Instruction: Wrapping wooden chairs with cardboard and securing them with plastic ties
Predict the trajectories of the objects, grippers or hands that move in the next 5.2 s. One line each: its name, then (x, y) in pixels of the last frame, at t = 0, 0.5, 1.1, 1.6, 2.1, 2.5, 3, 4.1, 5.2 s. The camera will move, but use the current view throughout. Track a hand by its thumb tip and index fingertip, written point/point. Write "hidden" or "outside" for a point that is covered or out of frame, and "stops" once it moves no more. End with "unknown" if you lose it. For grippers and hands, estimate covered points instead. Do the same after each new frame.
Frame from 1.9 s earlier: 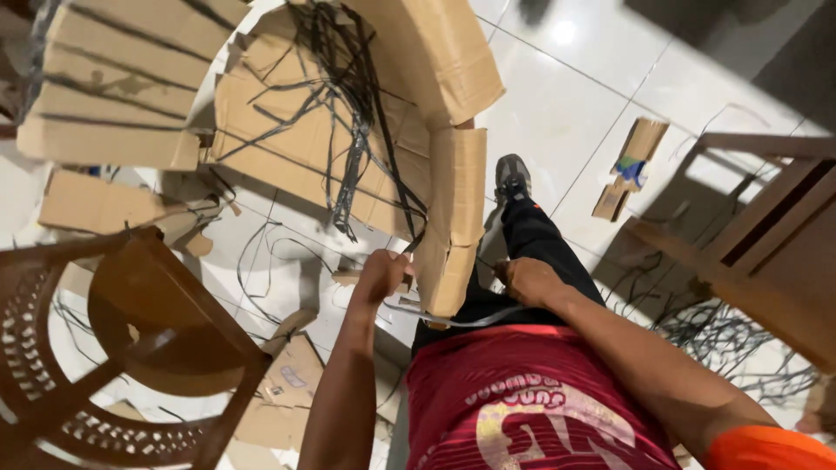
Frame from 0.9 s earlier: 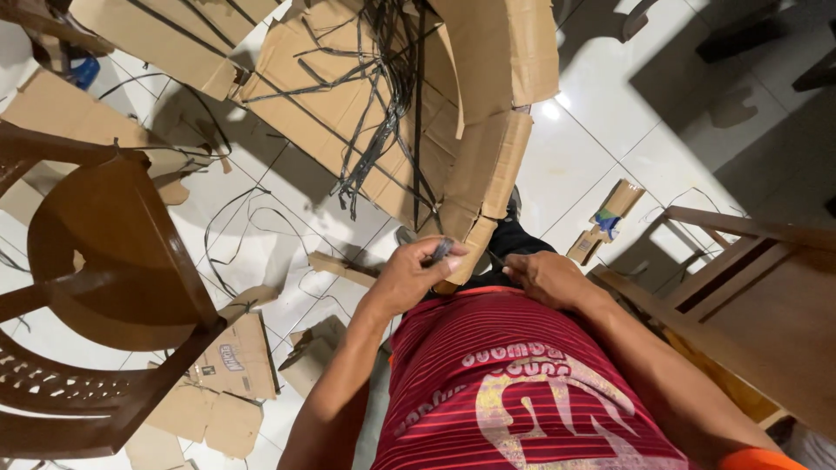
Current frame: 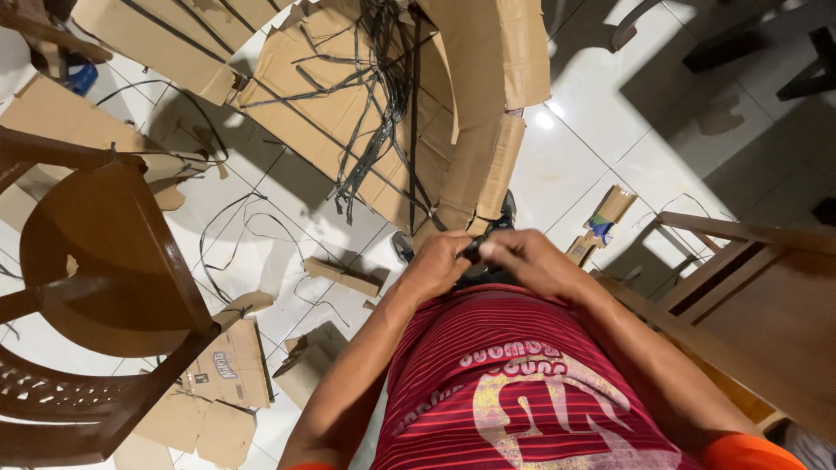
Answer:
black plastic tie strap: (472, 247) (484, 230) (471, 239) (469, 237) (454, 229) (458, 240) (465, 248) (478, 243) (479, 239)
left hand: (472, 262)/(470, 265) (488, 260)/(480, 268) (475, 248)/(477, 250) (473, 235)/(465, 251) (461, 221)/(464, 242) (455, 219)/(452, 210) (454, 262)/(448, 270) (471, 263)/(481, 239) (477, 252)/(475, 250)
right hand: (489, 247)/(486, 256) (491, 230)/(490, 235) (494, 239)/(471, 215) (476, 248)/(479, 239) (475, 250)/(467, 245) (461, 253)/(463, 262) (475, 249)/(474, 247) (495, 257)/(492, 262) (546, 222)/(536, 209)

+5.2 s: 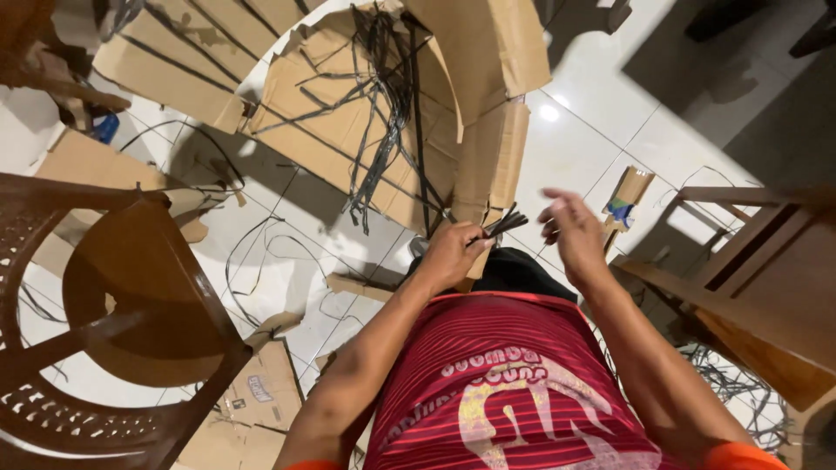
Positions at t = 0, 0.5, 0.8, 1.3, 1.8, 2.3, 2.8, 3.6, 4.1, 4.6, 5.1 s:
black plastic tie strap: (491, 230) (490, 231) (483, 234) (484, 232) (473, 221) (474, 227) (477, 232) (469, 231) (481, 239) (476, 234) (476, 234)
left hand: (491, 243)/(489, 241) (486, 245)/(482, 246) (481, 232)/(479, 237) (482, 232)/(480, 240) (481, 230)/(478, 231) (475, 242)/(461, 210) (472, 244)/(472, 220) (477, 246)/(473, 241) (469, 247)/(463, 248) (436, 266)/(426, 258) (397, 291)/(391, 291)
right hand: (556, 204)/(545, 193) (490, 234)/(491, 228) (498, 238)/(499, 240) (497, 245)/(495, 220) (485, 242)/(488, 238) (482, 240)/(480, 232) (489, 244)/(487, 243) (478, 237)/(477, 242) (497, 236)/(504, 239) (541, 217)/(546, 206) (498, 136)/(531, 108)

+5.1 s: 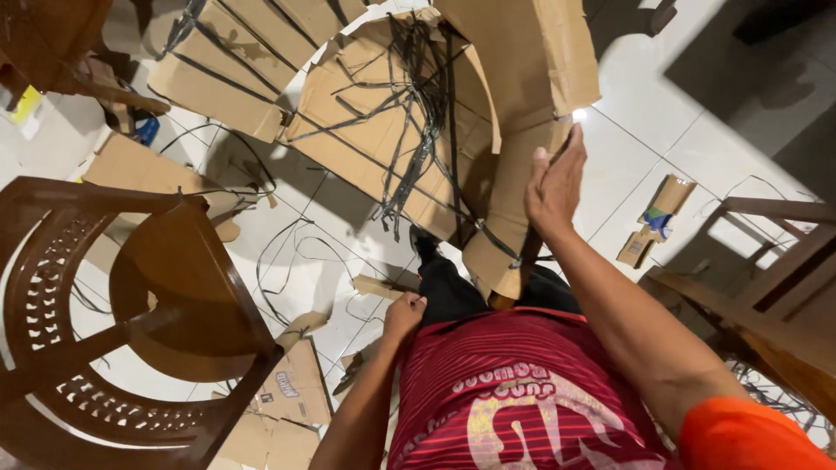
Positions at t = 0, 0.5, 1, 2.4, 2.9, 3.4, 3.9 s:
black plastic tie strap: hidden hidden (403, 145) (385, 180) (382, 220) (434, 246) (439, 208)
left hand: (426, 300)/(420, 298) (420, 277)/(419, 280) (407, 184)/(403, 185) (395, 220)/(397, 223) (309, 192)/(304, 185) (422, 251)/(424, 249) (403, 220)/(405, 222)
right hand: (541, 154)/(578, 125) (547, 142)/(578, 109) (545, 141)/(575, 110) (402, 209)/(410, 160) (441, 259)/(442, 265) (461, 250)/(460, 251) (586, 249)/(575, 252)

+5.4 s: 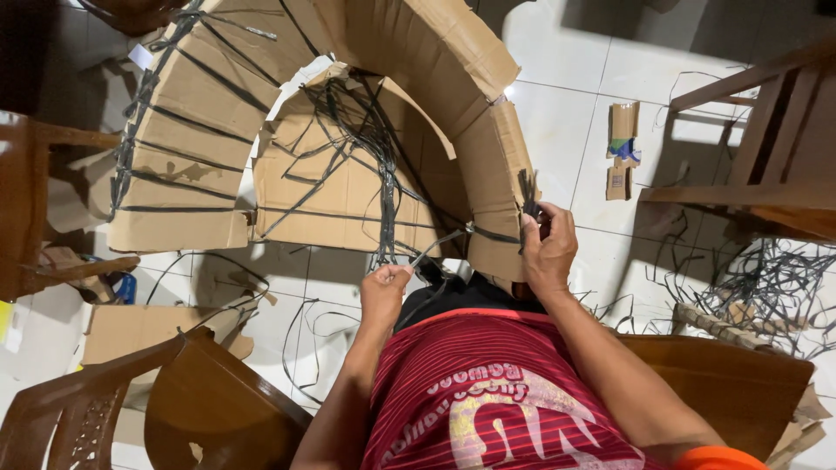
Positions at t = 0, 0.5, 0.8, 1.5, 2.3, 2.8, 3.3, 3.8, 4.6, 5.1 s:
black plastic tie strap: (440, 242) (442, 243) (443, 243) (444, 210) hidden hidden (490, 219) (525, 192) (524, 188) (540, 179)
left hand: (409, 269)/(411, 270) (414, 269)/(416, 270) (415, 267)/(418, 269) (432, 222)/(434, 225) (464, 212)/(458, 220) (457, 218)/(451, 225) (445, 225)/(441, 230) (455, 202)/(451, 208) (510, 191)/(501, 206) (547, 172)/(542, 182)
right hand: (526, 215)/(540, 206) (527, 219)/(543, 200) (526, 218)/(534, 197) (595, 207)/(595, 196) (579, 235)/(574, 228) (525, 234)/(518, 231) (503, 193)/(492, 198) (556, 188)/(545, 202) (535, 183)/(531, 194) (542, 174)/(536, 187)

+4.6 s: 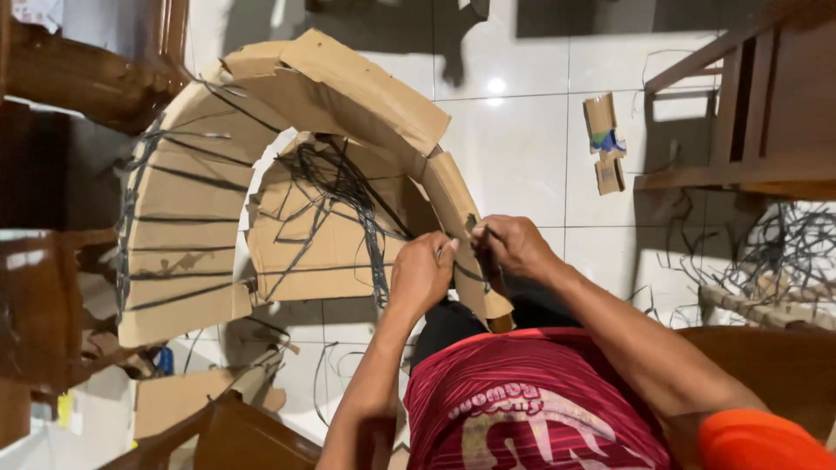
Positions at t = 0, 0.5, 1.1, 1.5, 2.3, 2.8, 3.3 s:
black plastic tie strap: (468, 236) (482, 226) (477, 230) (470, 220) (492, 225) (479, 216) (482, 227)
left hand: (452, 245)/(450, 257) (482, 222)/(483, 229) (474, 222)/(483, 228) (481, 242)/(481, 229) (436, 250)/(438, 251) (476, 232)/(476, 222) (478, 242)/(489, 227)
right hand: (478, 229)/(478, 240) (485, 218)/(482, 232) (479, 230)/(480, 246) (478, 224)/(478, 240) (539, 200)/(538, 212) (486, 232)/(496, 236) (474, 232)/(494, 234)

